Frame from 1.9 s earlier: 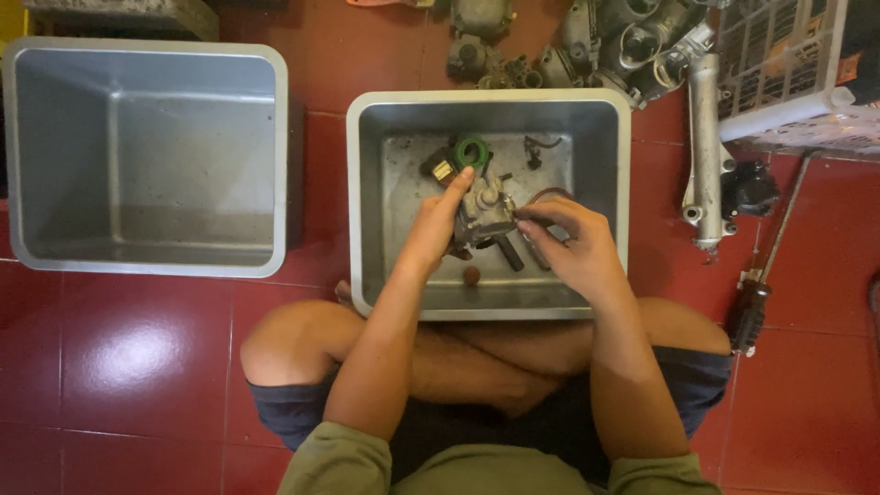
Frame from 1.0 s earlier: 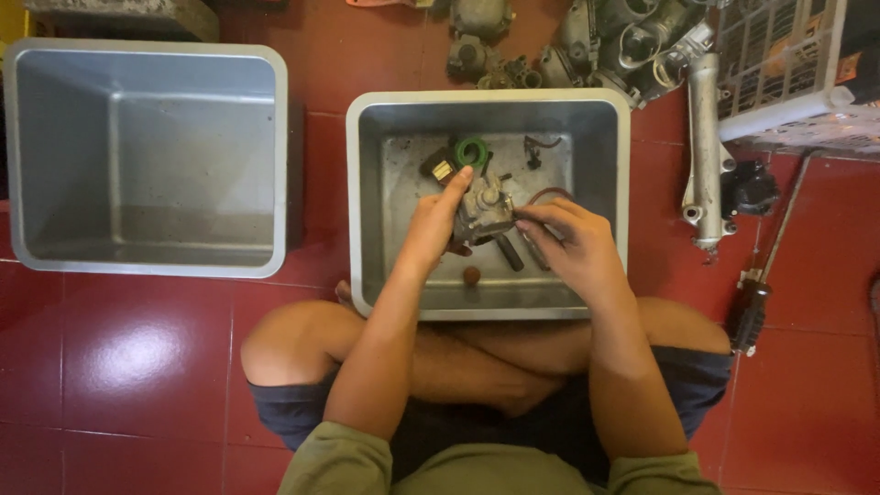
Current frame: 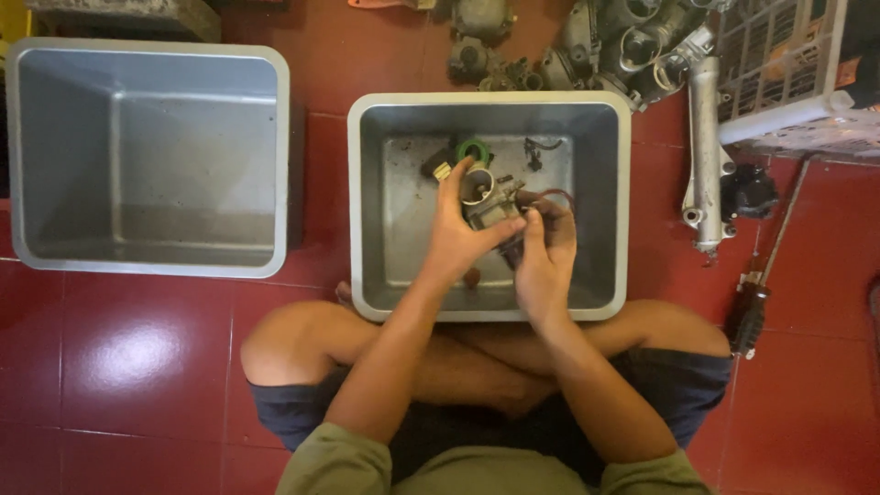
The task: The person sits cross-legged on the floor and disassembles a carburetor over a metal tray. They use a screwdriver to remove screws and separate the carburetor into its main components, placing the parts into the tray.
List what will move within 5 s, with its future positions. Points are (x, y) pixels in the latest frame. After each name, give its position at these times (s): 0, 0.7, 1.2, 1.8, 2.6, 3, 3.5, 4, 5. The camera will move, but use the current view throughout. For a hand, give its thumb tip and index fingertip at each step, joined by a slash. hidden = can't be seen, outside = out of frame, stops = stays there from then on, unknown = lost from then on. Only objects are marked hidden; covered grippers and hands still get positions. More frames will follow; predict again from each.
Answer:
metal carburetor: (491, 208) (488, 224) (487, 216) (484, 212) (479, 207) (478, 207) (478, 207) (478, 208) (451, 197)
black-handled screwdriver: (508, 252) (508, 252) (508, 252) (508, 252) (508, 252) (508, 252) (508, 252) (508, 252) (494, 233)
left hand: (525, 227)/(471, 161) (501, 200)/(487, 185) (492, 198)/(473, 171) (490, 201)/(467, 164) (496, 204)/(465, 165) (489, 202)/(463, 166) (494, 206)/(465, 167) (496, 206)/(467, 169) (435, 164)/(428, 162)
right hand: (533, 212)/(529, 212) (517, 230)/(515, 219) (515, 224)/(519, 215) (515, 223)/(519, 217) (517, 218)/(519, 216) (511, 214)/(512, 211) (511, 215)/(519, 221) (515, 209)/(520, 216) (518, 255)/(524, 238)

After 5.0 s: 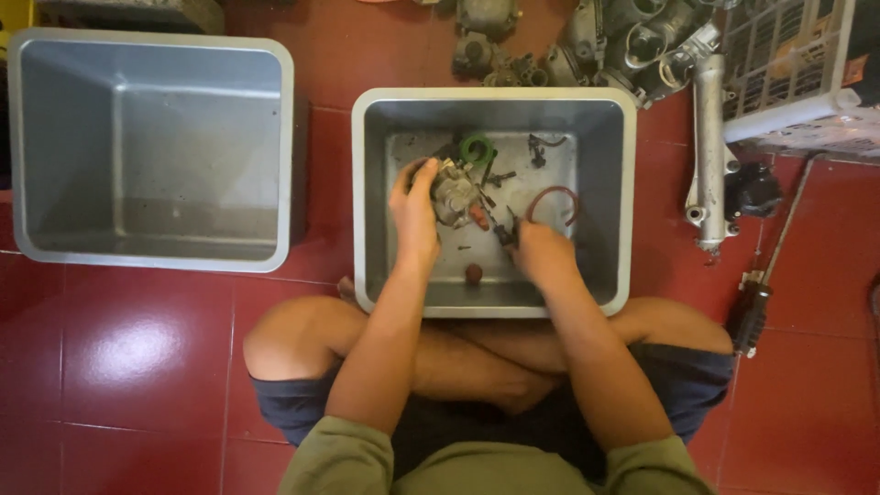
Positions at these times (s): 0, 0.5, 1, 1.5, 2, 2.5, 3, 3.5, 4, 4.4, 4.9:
metal carburetor: (452, 193) (455, 194) (433, 181) (430, 178) (429, 177) stops
black-handled screwdriver: (496, 228) (498, 228) (532, 192) (510, 231) (509, 231) (509, 230) (510, 231) (513, 232) (505, 239) stops
left hand: (436, 159)/(430, 157) (446, 160)/(433, 152) (425, 151)/(407, 141) (431, 151)/(404, 136) (431, 151)/(401, 136) (435, 154)/(403, 138) (434, 157)/(400, 138) (431, 156)/(395, 133) stops
right hand: (519, 252)/(525, 234) (511, 250)/(520, 233) (556, 234)/(557, 207) (547, 267)/(540, 242) (546, 267)/(535, 246) (546, 262)/(535, 241) (544, 270)/(538, 247) (542, 263)/(537, 250) (524, 271)/(516, 254) (530, 273)/(524, 260) (529, 265)/(521, 259)

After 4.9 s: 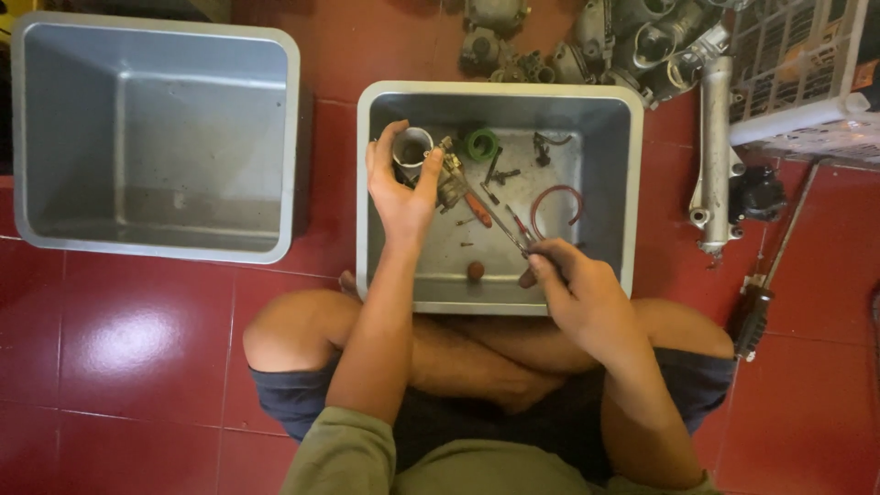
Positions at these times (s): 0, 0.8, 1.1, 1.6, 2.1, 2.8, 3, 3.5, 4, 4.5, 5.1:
metal carburetor: (432, 166) (432, 166) (431, 167) (434, 181) (442, 195) (449, 196) (472, 216) (484, 215) (487, 209) (483, 203) (479, 194)
black-handled screwdriver: (516, 241) (516, 242) (523, 231) (533, 204) (470, 161) (517, 165) (562, 201) (549, 206) (553, 206) (555, 200) (547, 204)
left hand: (436, 150)/(406, 121) (441, 153)/(410, 125) (437, 150)/(407, 123) (435, 155)/(409, 146) (439, 165)/(420, 167) (451, 167)/(441, 153) (479, 186)/(466, 176) (496, 199)/(477, 171) (494, 183)/(479, 164) (485, 184)/(472, 161) (479, 194)/(471, 165)
right hand: (534, 263)/(526, 257) (523, 273)/(529, 253) (540, 256)/(533, 245) (534, 223)/(542, 215) (462, 180)/(469, 176) (491, 173)/(502, 169) (520, 204)/(523, 192) (515, 230)/(519, 218) (514, 226)/(519, 217) (514, 223)/(521, 216) (510, 217)/(513, 213)

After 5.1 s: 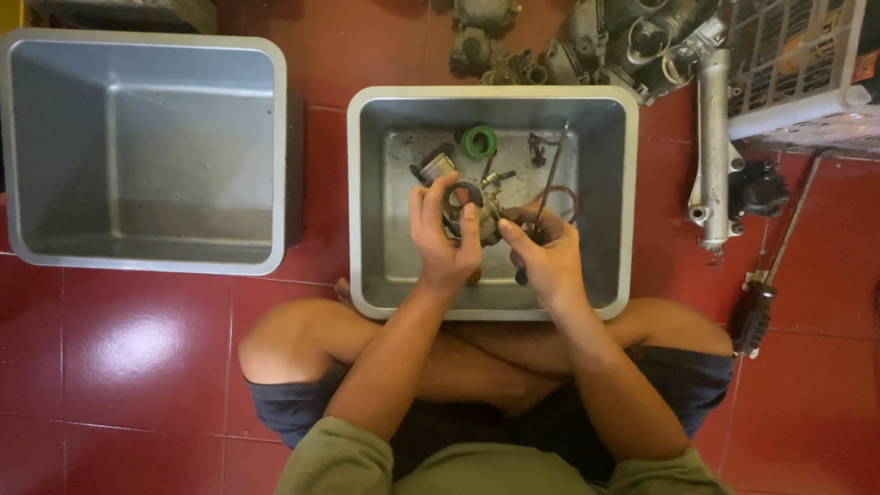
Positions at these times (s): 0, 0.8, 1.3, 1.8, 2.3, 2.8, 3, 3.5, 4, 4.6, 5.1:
metal carburetor: (469, 203) (469, 203) (469, 203) (470, 204) (471, 204) (474, 210) (477, 213) (489, 215) (456, 197) (431, 183) (429, 181)
black-handled screwdriver: (540, 209) (534, 206) (533, 205) (531, 207) (534, 206) (533, 208) (534, 208) (541, 210) (545, 212) (507, 245) (508, 243)
left hand: (469, 203)/(460, 174) (469, 200)/(460, 172) (468, 199)/(457, 171) (471, 200)/(458, 173) (468, 197)/(459, 171) (468, 192)/(460, 171) (468, 191)/(462, 171) (508, 206)/(482, 175) (459, 177)/(440, 157) (433, 172)/(406, 146) (437, 174)/(407, 146)
right hand: (503, 223)/(507, 218) (505, 216)/(508, 216) (504, 217)/(502, 220) (510, 214)/(504, 224) (511, 213)/(507, 221) (504, 211)/(505, 218) (507, 207)/(508, 215) (512, 199)/(516, 211) (525, 249)/(544, 217) (521, 277)/(513, 255) (522, 271)/(513, 251)

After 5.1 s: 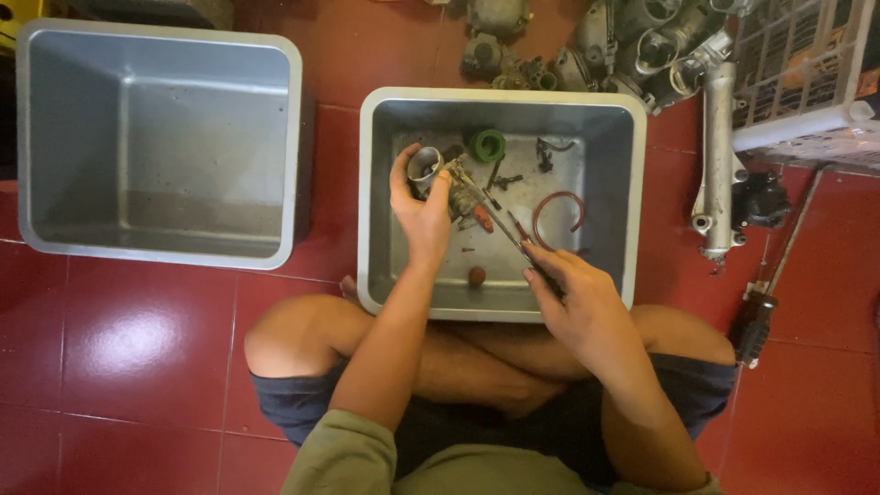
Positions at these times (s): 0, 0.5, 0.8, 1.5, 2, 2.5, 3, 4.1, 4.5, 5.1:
left hand: (448, 175)/(419, 147) (448, 175)/(417, 143) (448, 178)/(418, 141) (450, 177)/(416, 137) (448, 175)/(415, 135) (444, 173)/(409, 133) (446, 174)/(412, 134) (446, 175)/(414, 134) (448, 176)/(416, 133) (439, 175)/(406, 131)
right hand: (531, 271)/(522, 252) (530, 275)/(525, 253) (527, 288)/(537, 263) (529, 280)/(533, 258) (525, 281)/(533, 262) (529, 274)/(538, 260) (531, 265)/(532, 261) (526, 281)/(530, 263) (517, 296)/(533, 261) (520, 276)/(522, 254)

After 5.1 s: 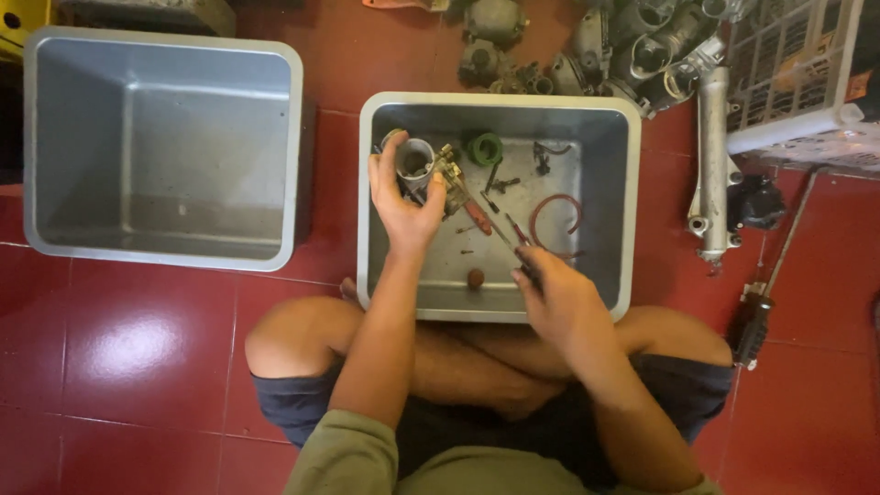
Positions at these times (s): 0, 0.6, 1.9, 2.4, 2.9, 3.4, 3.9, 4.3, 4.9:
right hand: (518, 277)/(520, 255) (516, 271)/(524, 255) (528, 257)/(515, 253) (530, 259)/(518, 256) (530, 258)/(518, 252) (535, 252)/(526, 252) (525, 264)/(511, 251) (524, 268)/(525, 251) (525, 256)/(516, 249)

